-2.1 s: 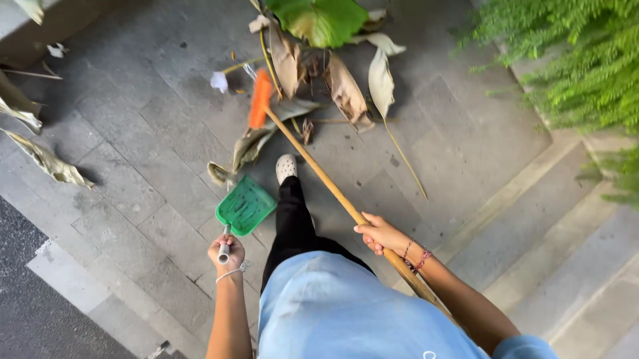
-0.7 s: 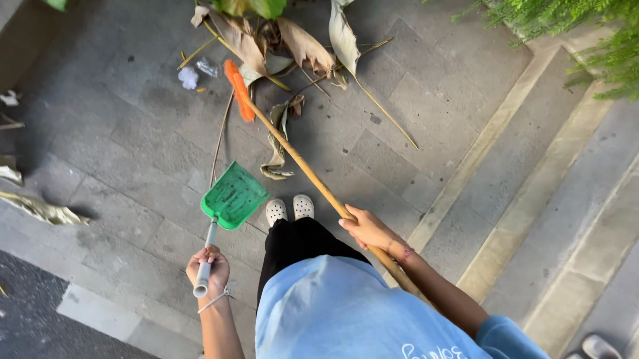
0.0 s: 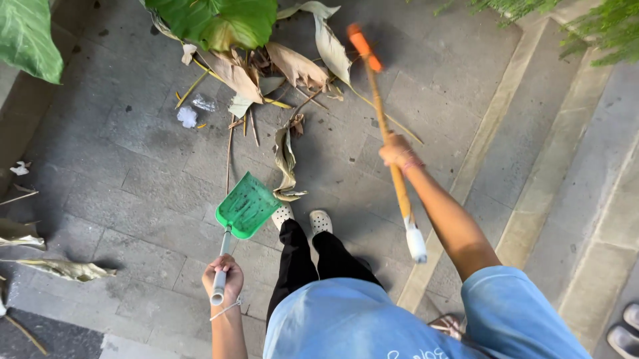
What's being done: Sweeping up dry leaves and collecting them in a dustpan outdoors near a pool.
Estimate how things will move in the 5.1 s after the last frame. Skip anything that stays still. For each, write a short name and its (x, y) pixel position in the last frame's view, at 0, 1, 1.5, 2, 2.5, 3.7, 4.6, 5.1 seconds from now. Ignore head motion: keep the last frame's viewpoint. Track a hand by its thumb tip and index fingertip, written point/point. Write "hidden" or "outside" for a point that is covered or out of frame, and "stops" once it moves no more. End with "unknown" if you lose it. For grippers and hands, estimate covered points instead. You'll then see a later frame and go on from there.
orange broom with wooden handle: (384, 132) (366, 64) (289, 9) (266, 84) (313, 116) (328, 249) (311, 239) (253, 250)
green dustpan with long handle: (246, 207) (210, 186) (219, 178) (207, 175) (196, 188) (221, 248) (212, 277) (175, 294)
bunch of dry leaves: (265, 72) (157, 48) (147, 28) (113, 89) (155, 137) (155, 137) (126, 198) (145, 152)
left hand: (220, 256)/(219, 258) (199, 228)/(197, 234) (212, 226)/(213, 222) (205, 214)/(204, 217) (192, 229)/(192, 230) (210, 278)/(208, 280) (185, 328)/(187, 333) (163, 353)/(167, 357)
right hand: (385, 149)/(387, 148) (372, 89)/(377, 81) (297, 20)/(296, 7) (312, 107)/(296, 89) (338, 150)/(336, 128) (358, 305)/(355, 295) (340, 278)/(340, 269) (304, 293)/(302, 256)

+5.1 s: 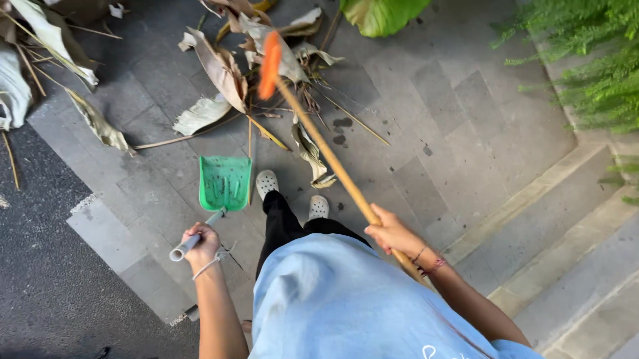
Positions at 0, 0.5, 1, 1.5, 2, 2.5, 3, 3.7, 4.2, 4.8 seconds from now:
orange broom with wooden handle: (341, 175) (239, 183) (292, 161) (341, 108) (376, 76) (379, 77) (374, 90) (277, 96) (200, 100) (296, 169)
green dustpan with long handle: (224, 184) (192, 205) (181, 169) (212, 128) (211, 127) (180, 66) (149, 30) (175, 37) (163, 31) (154, 32)
bunch of dry leaves: (250, 62) (250, 62) (212, 30) (244, 36) (244, 36) (244, 36) (244, 36) (236, 24) (183, 61) (202, 84)
long curled dry leaf: (310, 155) (310, 155) (310, 155) (310, 155) (310, 155) (310, 155) (310, 155) (310, 155) (310, 155) (319, 131)
left hand: (187, 228)/(190, 232) (153, 235)/(155, 240) (164, 193)/(161, 195) (187, 155)/(183, 159) (181, 154)/(181, 159) (149, 108)/(149, 113) (142, 50)/(139, 55) (169, 58)/(166, 59) (161, 53)/(157, 53) (134, 65)/(130, 68)
right hand: (371, 229)/(376, 202) (264, 207)/(258, 192) (313, 191)/(313, 166) (363, 165)/(373, 135) (375, 92)/(384, 72) (381, 101)/(388, 84) (375, 115)/(385, 104) (272, 130)/(289, 111) (202, 170)/(216, 139) (274, 193)/(286, 197)

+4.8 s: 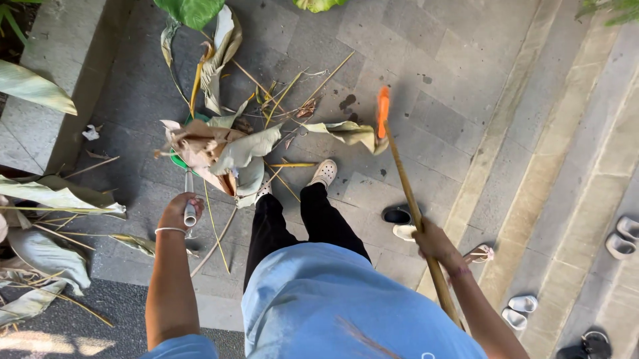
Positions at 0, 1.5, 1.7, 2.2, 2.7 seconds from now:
orange broom with wooden handle: (411, 201) (295, 206) (307, 206) (336, 211) (340, 263)
green dustpan with long handle: (190, 152) (192, 172) (182, 176) (175, 226) (164, 329)
bunch of dry leaves: (218, 153) (192, 159) (188, 164) (166, 196) (113, 297)
long curled dry leaf: (349, 133) (292, 147) stops
left hand: (196, 192)/(194, 196) (215, 188)/(210, 191) (213, 203)/(208, 206) (228, 257)/(227, 260) (232, 341)/(235, 344)
right hand: (413, 233)/(417, 227) (344, 254)/(336, 221) (366, 254)/(350, 218) (452, 230)/(404, 203) (456, 246)/(406, 232)

